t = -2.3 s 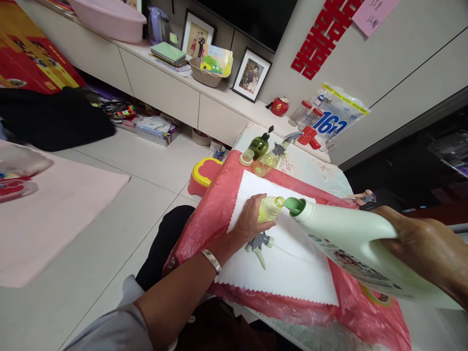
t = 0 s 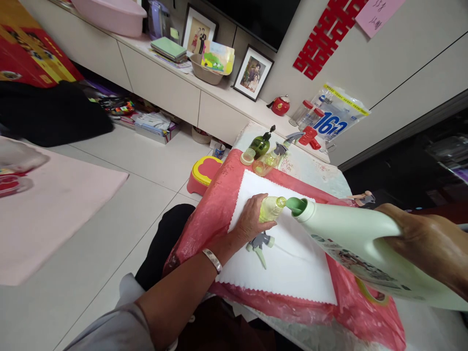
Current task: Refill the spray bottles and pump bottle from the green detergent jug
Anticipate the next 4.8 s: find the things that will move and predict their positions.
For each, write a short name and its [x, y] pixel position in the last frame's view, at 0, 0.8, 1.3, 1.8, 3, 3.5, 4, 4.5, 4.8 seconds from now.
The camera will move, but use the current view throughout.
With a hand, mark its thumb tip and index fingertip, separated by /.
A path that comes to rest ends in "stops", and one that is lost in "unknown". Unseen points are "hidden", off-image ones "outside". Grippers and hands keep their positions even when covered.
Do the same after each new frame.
right hand: [389, 238]/[372, 228] [389, 238]/[369, 223] [389, 237]/[370, 225] [390, 237]/[370, 223] [393, 238]/[366, 216] [391, 235]/[366, 212] [393, 238]/[365, 214] stops

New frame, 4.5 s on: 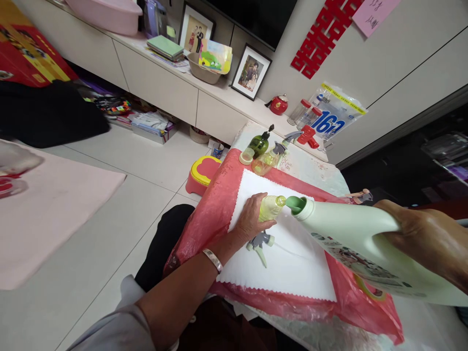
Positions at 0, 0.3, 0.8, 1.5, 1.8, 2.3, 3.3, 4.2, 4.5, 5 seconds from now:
pale green detergent jug: [369, 244] [369, 244] [369, 244] [369, 243] [369, 243] [369, 244] [360, 244] [330, 202] [329, 208] [342, 211]
right hand: [388, 233]/[365, 214] [387, 234]/[365, 214] [389, 234]/[366, 216] [387, 236]/[365, 216] [388, 237]/[366, 216] [388, 237]/[368, 220] [382, 236]/[364, 222] [335, 216]/[339, 216] [329, 222]/[335, 217] [274, 247]/[270, 240]

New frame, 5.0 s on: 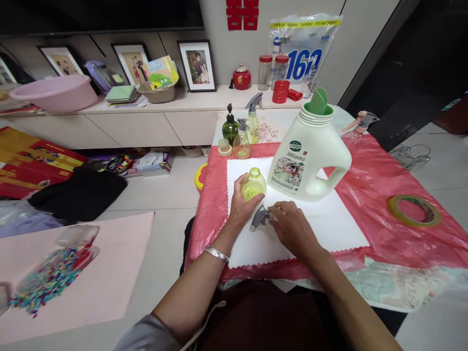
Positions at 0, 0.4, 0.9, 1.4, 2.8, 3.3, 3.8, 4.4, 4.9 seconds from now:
grey and green trigger spray head: [260, 218] [265, 220] [376, 131] [282, 151] [260, 169] [258, 168] [254, 167] stops
left hand: [263, 194]/[246, 175] [263, 194]/[247, 175] [264, 195]/[247, 176] [264, 195]/[247, 176] [265, 195]/[248, 175] [264, 195]/[248, 175] [249, 178]/[250, 168] [253, 174]/[251, 167] [252, 174]/[248, 169]
right hand: [275, 219]/[269, 214] [276, 217]/[271, 215] [327, 141]/[346, 116] [266, 159]/[269, 147] [256, 174]/[252, 165] [258, 174]/[254, 164] [257, 174]/[255, 164] [259, 174]/[258, 167] [256, 174]/[253, 167]

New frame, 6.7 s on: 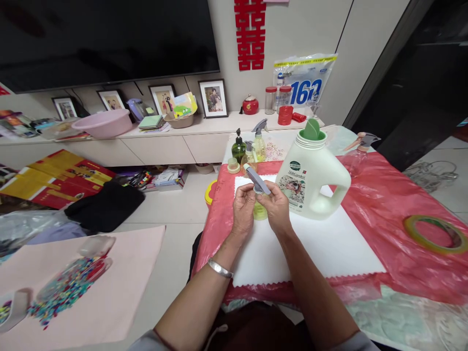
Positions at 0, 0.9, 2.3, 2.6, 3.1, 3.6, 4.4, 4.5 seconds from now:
grey and green trigger spray head: [256, 180] [261, 179] [263, 187] [265, 186] [262, 187] [261, 186] [256, 186] [256, 185]

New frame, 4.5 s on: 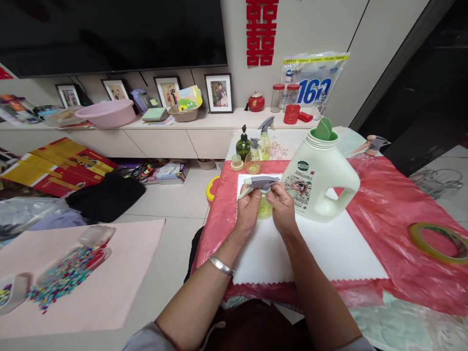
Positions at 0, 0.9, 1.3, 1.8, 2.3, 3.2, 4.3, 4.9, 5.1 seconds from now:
clear yellow spray bottle: [265, 208] [265, 209] [263, 208] [261, 202] [276, 222] [398, 222] [378, 182] stops
grey and green trigger spray head: [261, 183] [261, 182] [260, 181] [260, 180] [288, 189] outside [409, 159] stops
left hand: [262, 189]/[259, 182] [263, 188]/[262, 184] [262, 192]/[257, 184] [252, 229]/[250, 210] [276, 243]/[261, 212] [268, 241]/[271, 229] [265, 243]/[272, 233] [256, 198]/[257, 189] [253, 155]/[246, 152]
right hand: [266, 192]/[265, 189] [263, 193]/[263, 187] [264, 191]/[261, 186] [251, 208]/[269, 184] [269, 230]/[282, 200] [378, 221]/[439, 203] [389, 181]/[403, 177] [399, 200]/[408, 191] [400, 200]/[408, 192]

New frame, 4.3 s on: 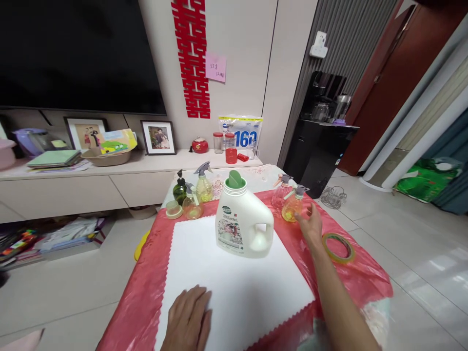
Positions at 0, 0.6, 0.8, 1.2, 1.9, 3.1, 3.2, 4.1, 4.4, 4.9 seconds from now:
clear yellowish spray bottle: [192, 207] [192, 207] [192, 207] [191, 209] [183, 259] [229, 307] [230, 312] [230, 320] [232, 325] [219, 330]
grey and green trigger spray head: [189, 188] [189, 188] [189, 188] [188, 186] [169, 230] [230, 259] [233, 261] [241, 255] [245, 252] [289, 231]
left hand: [204, 311]/[210, 294] [190, 252]/[192, 240] [186, 202]/[179, 199] [194, 187]/[191, 181] [152, 234]/[164, 223] [245, 333]/[227, 284] [246, 341]/[232, 290] [245, 340]/[235, 296] [240, 347]/[235, 304] outside/[227, 304]
right hand: [299, 206]/[306, 201] [303, 222]/[309, 213] [304, 222]/[309, 213] [302, 225]/[307, 214] [283, 253]/[281, 251] [236, 280]/[233, 254] [240, 278]/[231, 253] [235, 276]/[226, 260] [243, 271]/[232, 252] [277, 241]/[272, 229]

